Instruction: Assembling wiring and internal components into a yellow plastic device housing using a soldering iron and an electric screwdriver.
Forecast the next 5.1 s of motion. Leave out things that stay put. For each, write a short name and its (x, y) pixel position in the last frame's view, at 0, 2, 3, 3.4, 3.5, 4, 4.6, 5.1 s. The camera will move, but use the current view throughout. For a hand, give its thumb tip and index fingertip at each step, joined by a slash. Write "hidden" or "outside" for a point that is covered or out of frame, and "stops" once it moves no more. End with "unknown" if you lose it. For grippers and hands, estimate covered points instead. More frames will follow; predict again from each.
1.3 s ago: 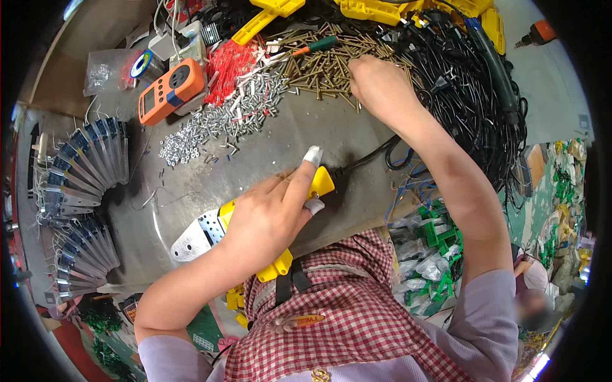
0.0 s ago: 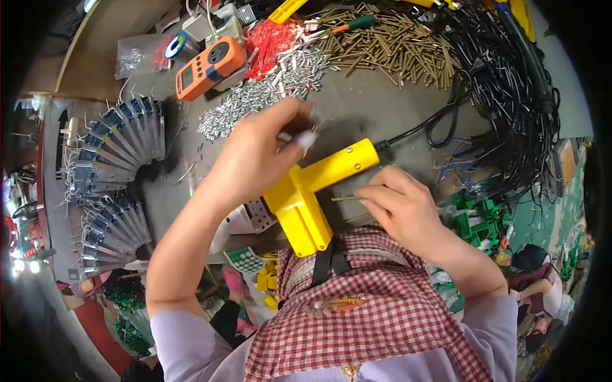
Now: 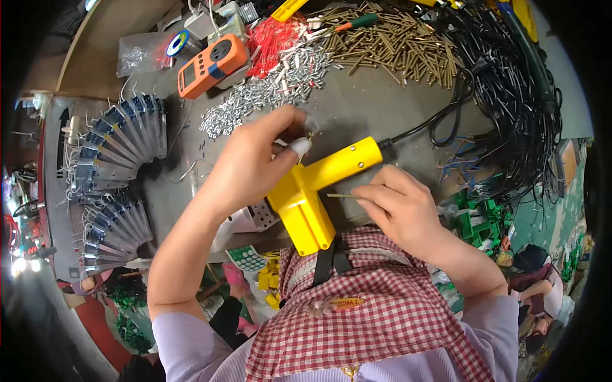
yellow pipe welder with metal plate and cord: (295, 192) (298, 204) (311, 188) (310, 189) (314, 186) (313, 183) (317, 182) (320, 165)
dark green electric screwdriver: (534, 59) (534, 59) (429, 112) (394, 118) (384, 125) (435, 190) (408, 183) (362, 296)
left hand: (300, 140)/(305, 122) (329, 212)/(332, 173) (359, 188)/(361, 154) (363, 183)/(363, 164) (366, 182)/(365, 170) (370, 178)/(366, 166) (355, 187)/(351, 160) (367, 146)/(347, 138)
right hand: (368, 207)/(362, 194) (490, 90)/(487, 59) (439, 166)/(402, 89) (421, 207)/(366, 60) (411, 204)/(351, 55) (405, 233)/(427, 41) (409, 257)/(383, 85) (344, 316)/(371, 127)

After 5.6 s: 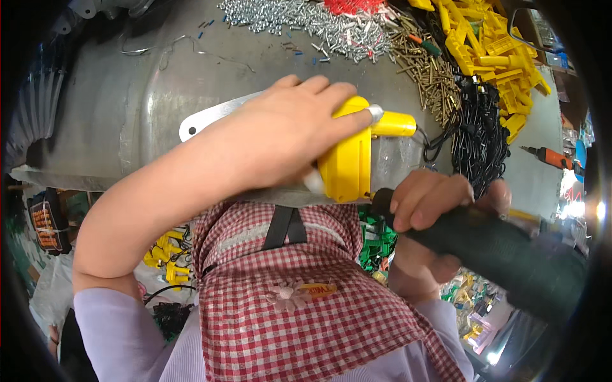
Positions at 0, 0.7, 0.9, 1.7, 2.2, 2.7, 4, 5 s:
yellow pipe welder with metal plate and cord: (335, 134) (333, 129) (335, 128) (336, 156) (329, 179) (329, 178) (329, 176) (338, 170)
dark green electric screwdriver: (488, 248) (498, 252) (476, 285) (521, 250) (517, 135) (518, 138) (453, 177) (440, 163)
left hand: (331, 154)/(378, 111) (308, 142)/(361, 120) (310, 144)/(361, 118) (310, 173)/(364, 149) (318, 189)/(355, 177) (318, 185)/(354, 176) (300, 197)/(325, 122) (307, 189)/(337, 115)
right hand: (450, 295)/(512, 164) (476, 293)/(514, 158) (422, 322)/(507, 202) (486, 280)/(524, 125) (479, 173)/(488, 72) (458, 175)/(421, 91) (487, 174)/(477, 150) (472, 158)/(463, 141)

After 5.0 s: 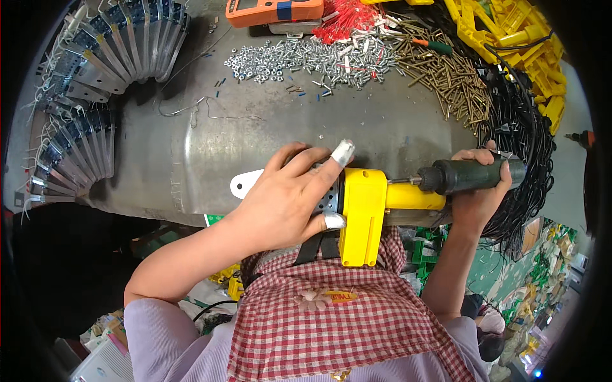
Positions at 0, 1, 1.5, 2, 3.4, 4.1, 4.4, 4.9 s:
yellow pipe welder with metal plate and cord: (359, 196) (359, 195) (352, 195) (352, 196) (345, 182) (350, 177) stops
dark green electric screwdriver: (471, 176) (476, 177) (478, 178) (482, 185) (484, 192) (471, 192) stops
small steel nut: hidden hidden (321, 178) (329, 182) hidden (320, 159) stops
left hand: (328, 216)/(341, 148) (266, 82)/(270, 67) (304, 178)/(300, 174) (311, 181)/(306, 178) (316, 201)/(317, 133) (239, 87)/(238, 71) (243, 109)/(251, 92) (243, 112)/(253, 98)
right hand: (505, 165)/(494, 146) (512, 172)/(499, 143) (512, 176)/(497, 145) (512, 184)/(501, 154) (521, 197)/(511, 162) (510, 193)/(501, 159) stops

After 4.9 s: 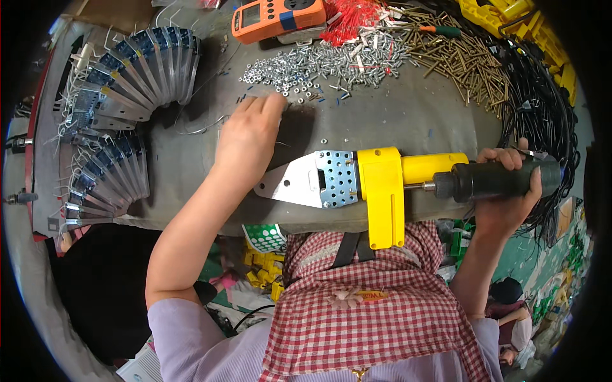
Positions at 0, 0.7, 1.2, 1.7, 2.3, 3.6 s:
yellow pipe welder with metal plate and cord: (379, 175) (376, 175) (376, 174) (378, 175) (364, 175) (238, 151)
dark green electric screwdriver: (497, 180) (493, 179) (495, 179) (494, 181) (578, 139) (567, 141)
left hand: (271, 123)/(277, 109) (331, 195)/(327, 194) (337, 200)/(333, 194) (342, 203)/(343, 191) (328, 206)/(326, 184) (276, 251)/(266, 240)

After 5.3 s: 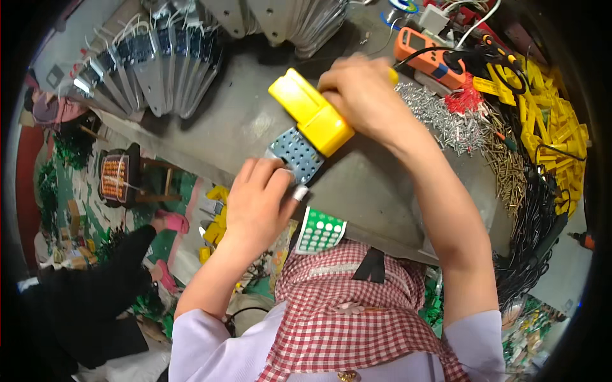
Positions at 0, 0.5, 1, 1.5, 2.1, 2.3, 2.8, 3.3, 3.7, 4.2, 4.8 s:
yellow pipe welder with metal plate and cord: (325, 129) (307, 113) hidden hidden hidden hidden hidden hidden hidden hidden hidden
metal heating plate with white wires: hidden hidden hidden (456, 220) (363, 181) (374, 195) (381, 200) (375, 202) (377, 201) (381, 199) (397, 196)
black perforated disc: hidden hidden hidden hidden (439, 206) (437, 201) (428, 219) (414, 213) (407, 210) (416, 215) hidden
left hand: (293, 188)/(288, 182) (356, 118)/(371, 69) (164, 215)/(162, 205) (200, 188)/(186, 179) (306, 196)/(320, 182) (373, 220)/(406, 189) (409, 222)/(421, 208) (393, 233)/(421, 186) (397, 227)/(420, 181) (403, 224)/(422, 200) (415, 223)/(437, 213)
right hand: (328, 94)/(327, 87) (456, 59)/(455, 47) (519, 119)/(523, 118) (460, 187)/(465, 178) (438, 225)/(441, 197) (435, 220)/(440, 193) (420, 240)/(442, 205) (408, 232)/(434, 188) (414, 209)/(430, 184) (434, 210)/(434, 199) (448, 220)/(462, 194)

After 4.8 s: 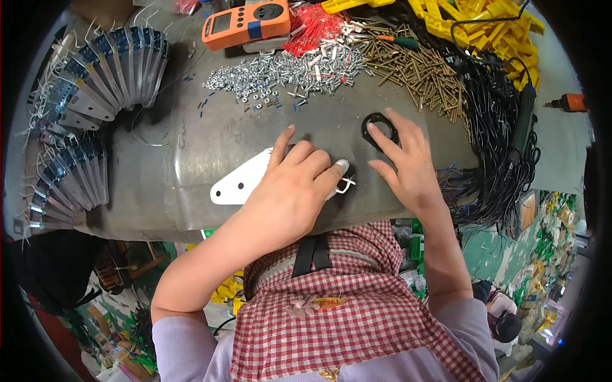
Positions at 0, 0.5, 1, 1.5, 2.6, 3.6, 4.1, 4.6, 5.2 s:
metal heating plate with white wires: (268, 179) (271, 175) (269, 187) (287, 179) (287, 179) (287, 179) (287, 179) (283, 180) (280, 182)
black ring gasket: (379, 131) (356, 168) hidden hidden hidden hidden hidden hidden hidden
yellow plastic housing shell: (352, 4) (352, 4) (352, 4) (372, 32) (290, 114) (272, 94) (274, 107) (356, 155) (350, 164)
left hand: (319, 190)/(339, 168) (320, 187)/(332, 166) (313, 203)/(319, 155) (330, 179)/(283, 94) (284, 139)/(265, 98) (248, 132)/(225, 105) (288, 195)/(278, 141) (323, 197)/(322, 143) (316, 198)/(307, 149)
right hand: (375, 163)/(375, 128) (357, 196)/(358, 147) (330, 165)/(310, 108) (377, 67)/(375, 33) (342, 115)/(331, 104) (324, 105)/(344, 96) (352, 156)/(337, 108) (396, 169)/(377, 141) (510, 124)/(530, 115)

